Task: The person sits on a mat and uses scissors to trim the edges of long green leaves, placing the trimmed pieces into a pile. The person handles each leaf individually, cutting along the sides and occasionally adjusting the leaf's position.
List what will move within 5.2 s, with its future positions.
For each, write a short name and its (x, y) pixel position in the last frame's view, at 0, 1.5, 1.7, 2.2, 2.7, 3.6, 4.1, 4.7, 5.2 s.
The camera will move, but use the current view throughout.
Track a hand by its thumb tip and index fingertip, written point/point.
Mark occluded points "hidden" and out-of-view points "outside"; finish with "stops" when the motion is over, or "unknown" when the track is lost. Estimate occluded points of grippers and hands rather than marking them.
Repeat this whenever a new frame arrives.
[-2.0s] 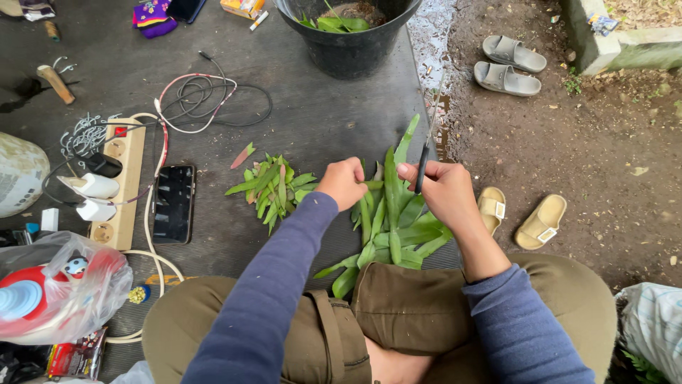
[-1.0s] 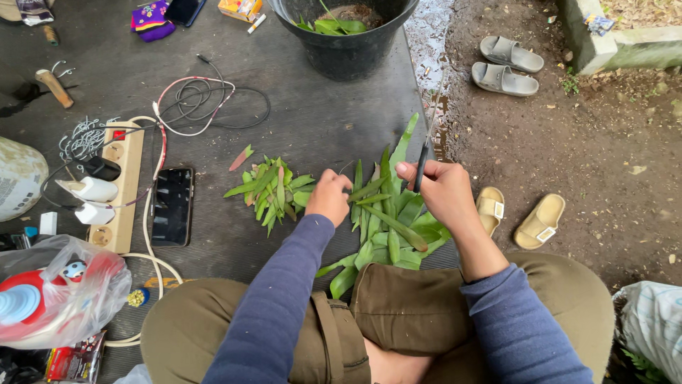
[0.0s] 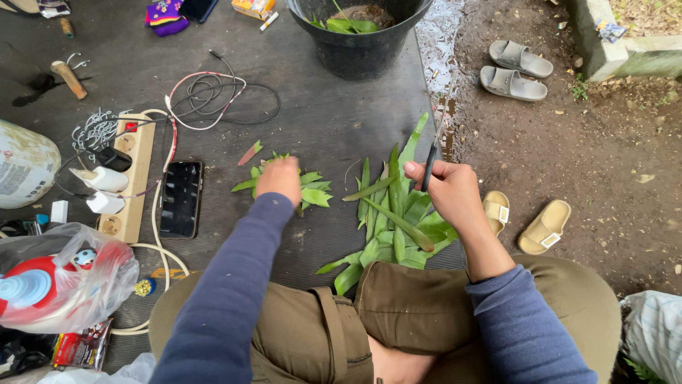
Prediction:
black-handled scissors: (433, 156) (379, 198) (381, 191) (382, 189) (376, 196) (378, 190) (376, 194) (376, 203) (376, 202)
long green leaf with pink tip: (401, 223) (326, 158) (325, 155) (323, 147) (325, 151) (325, 157) (319, 150) stops
left hand: (290, 173)/(292, 166) (330, 166)/(333, 155) (328, 162)/(332, 155) (332, 162)/(331, 149) (330, 158)/(337, 158) (327, 157)/(332, 152) (329, 164)/(323, 143) (330, 165)/(328, 146) (329, 165)/(328, 145)
right hand: (409, 167)/(413, 178) (373, 230)/(397, 222) (375, 224)/(395, 216) (374, 223)/(396, 213) (370, 229)/(401, 231) (373, 225)/(394, 220) (372, 229)/(396, 226) (373, 235)/(394, 231) (375, 234)/(399, 231)

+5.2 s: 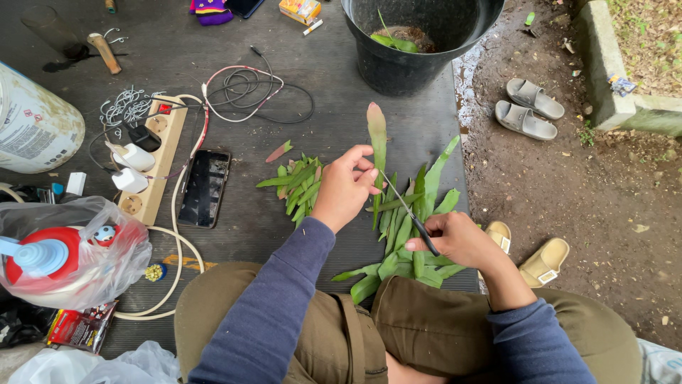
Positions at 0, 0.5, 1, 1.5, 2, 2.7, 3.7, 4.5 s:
left hand: (374, 171)/(375, 152) (376, 172)/(377, 153) (376, 173)/(377, 154) (376, 173)/(376, 153) (375, 173)/(376, 153) (387, 180)/(372, 171) (383, 166)/(387, 165) (385, 167)/(389, 166)
right hand: (408, 247)/(429, 247) (409, 247)/(430, 248) (410, 246)/(434, 248) (410, 246)/(432, 248) (411, 246)/(443, 247) (409, 238)/(438, 239) (411, 241)/(431, 246) (412, 240)/(431, 244)

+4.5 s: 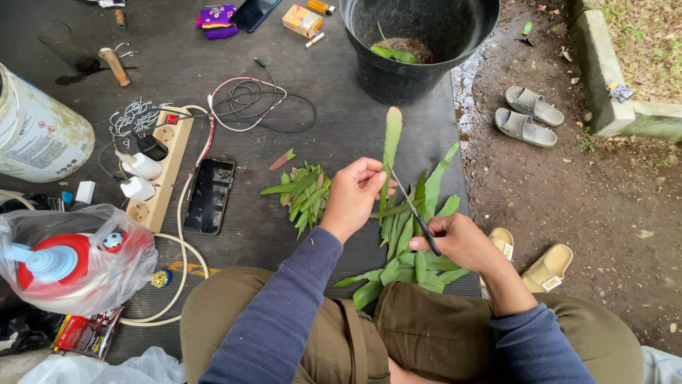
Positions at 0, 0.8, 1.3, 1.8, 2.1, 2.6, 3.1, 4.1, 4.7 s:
black-handled scissors: (416, 212) (416, 213) (416, 217) (415, 224) (418, 224) (418, 225) (418, 224) (418, 226) (424, 214)
long green leaf with pink tip: (388, 159) (389, 155) (380, 170) (383, 181) (386, 206) (384, 207) (384, 207) (382, 208) (304, 192)
left hand: (384, 173)/(388, 172) (383, 181)/(387, 135) (381, 181)/(385, 160) (386, 183)/(391, 170) (392, 199)/(397, 193) (390, 202)/(395, 200) (389, 203)/(395, 198) (389, 204)/(394, 202) (310, 183)/(301, 177)
right hand: (412, 245)/(431, 249) (411, 245)/(443, 250) (415, 250)/(427, 255) (419, 260)/(423, 260) (423, 260)/(429, 261) (423, 261)/(431, 264) (425, 260)/(434, 262) (428, 260)/(438, 269) (420, 245)/(434, 256)

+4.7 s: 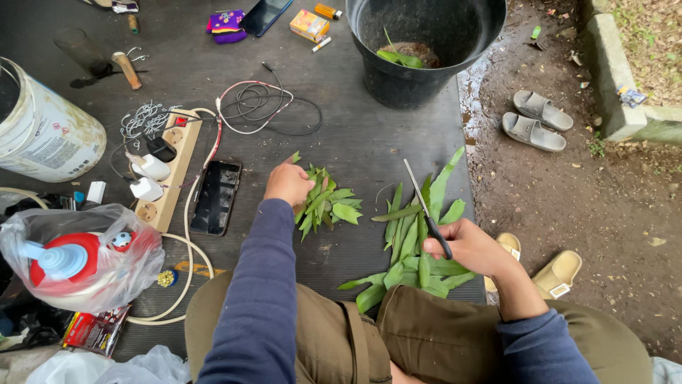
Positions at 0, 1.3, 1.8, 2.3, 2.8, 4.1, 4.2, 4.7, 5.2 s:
black-handled scissors: (428, 214) (475, 186) (431, 201) (440, 195) (469, 183) (484, 180) (484, 178) (505, 170) (510, 170)
narrow dark green leaf: (396, 214) (407, 222) (408, 199) (322, 171) hidden hidden hidden hidden hidden
left hand: (315, 183)/(307, 176) (381, 219)/(383, 213) (393, 199)/(387, 184) (314, 183)/(316, 177) (311, 181)/(303, 176) (302, 199)/(298, 198) (303, 199)/(300, 199) (356, 197)/(352, 185) (403, 211)/(395, 207)
right hand: (424, 245)/(438, 257) (447, 203)/(446, 201) (406, 228)/(404, 227) (418, 215)/(421, 223) (441, 198)/(434, 207) (458, 190)/(444, 202) (455, 192)/(443, 203) (476, 180)/(457, 191) (477, 180)/(460, 189)

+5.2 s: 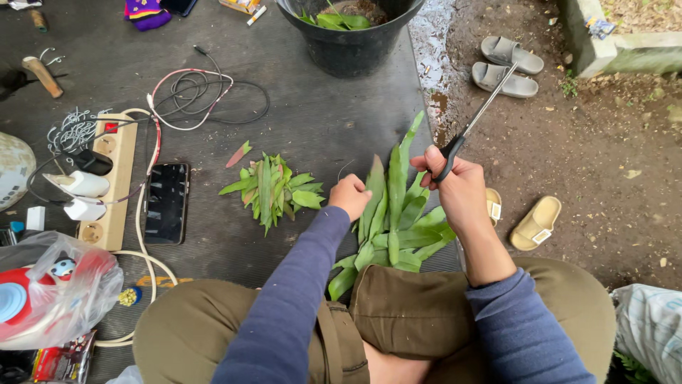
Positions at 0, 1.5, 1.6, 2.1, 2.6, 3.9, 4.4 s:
black-handled scissors: (462, 135) (382, 182) (381, 191) (434, 160) (408, 166) (379, 199) (379, 204)
long pointed green leaf: hidden (358, 173) (356, 181) (349, 168) (362, 168) (331, 151) (336, 149)
long tapered green leaf: hidden hidden hidden (409, 122) (379, 186) (377, 181) (377, 181)
left hand: (369, 190)/(361, 187) (347, 158)/(341, 136) (345, 148)/(350, 140) (300, 135)/(326, 133) (299, 152)/(327, 141) (328, 163)/(332, 149) (333, 162)/(337, 152)
right hand: (430, 151)/(415, 163) (381, 216)/(385, 214) (382, 222)/(386, 218) (414, 175)/(416, 178) (392, 185)/(393, 187) (372, 236)/(382, 220) (378, 242)/(393, 238)

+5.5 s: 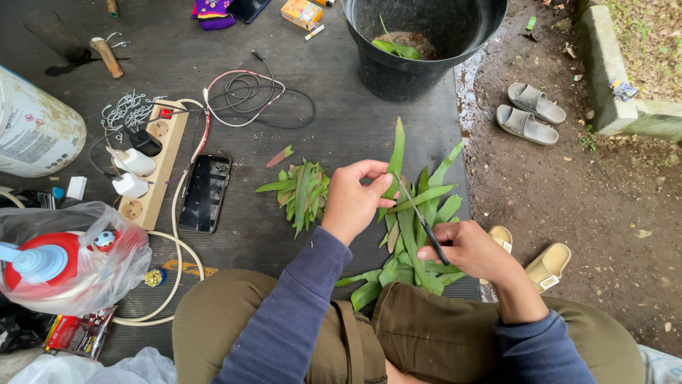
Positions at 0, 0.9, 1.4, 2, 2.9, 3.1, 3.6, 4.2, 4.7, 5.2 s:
black-handled scissors: (420, 217) (421, 213) (424, 216) (428, 222) (430, 222) (430, 222) (430, 224) (431, 231) stops
long pointed green leaf: (395, 165) (407, 162) (392, 168) (398, 165) (401, 167) (400, 167) (397, 175) (394, 187) (390, 185) (399, 205)
left hand: (389, 176)/(394, 170) (393, 174)/(397, 153) (393, 176)/(404, 168) (394, 185)/(397, 151) (398, 185)/(407, 154) (398, 185)/(408, 155) (395, 180)/(406, 157) (395, 184)/(404, 181) (394, 177)/(401, 175) (399, 199)/(406, 197)
right hand: (418, 254)/(446, 257) (414, 249)/(431, 247) (422, 257)/(435, 255) (429, 262)/(442, 262) (429, 257)/(438, 261) (429, 256)/(444, 263) (432, 261)/(451, 271) (436, 269)/(451, 270) stops

